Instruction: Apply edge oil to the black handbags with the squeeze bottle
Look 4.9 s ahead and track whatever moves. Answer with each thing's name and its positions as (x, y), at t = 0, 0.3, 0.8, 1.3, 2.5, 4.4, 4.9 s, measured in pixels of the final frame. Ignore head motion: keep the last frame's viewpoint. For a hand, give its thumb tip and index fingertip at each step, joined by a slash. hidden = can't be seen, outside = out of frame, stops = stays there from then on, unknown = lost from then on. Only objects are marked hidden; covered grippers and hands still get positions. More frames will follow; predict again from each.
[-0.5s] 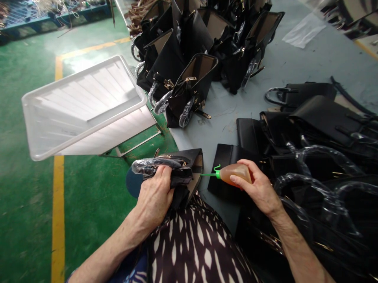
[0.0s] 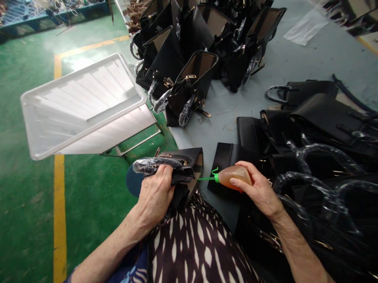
amber squeeze bottle with green nozzle: (233, 177) (233, 182) (232, 189) (231, 193) (234, 194) (367, 155) outside
black handbag with plaid side and plastic-wrapped handles: (179, 175) (179, 175) (178, 176) (178, 177) (176, 175) (176, 174) (171, 170)
left hand: (168, 183)/(173, 176) (167, 181)/(173, 173) (167, 177)/(173, 171) (167, 171)/(172, 167) (169, 165)/(171, 163) (167, 163)/(171, 165) (159, 155)/(164, 158)
right hand: (232, 178)/(235, 166) (231, 182)/(233, 169) (231, 189)/(234, 176) (229, 194)/(230, 179) (235, 193)/(236, 181) outside/(345, 133) unknown

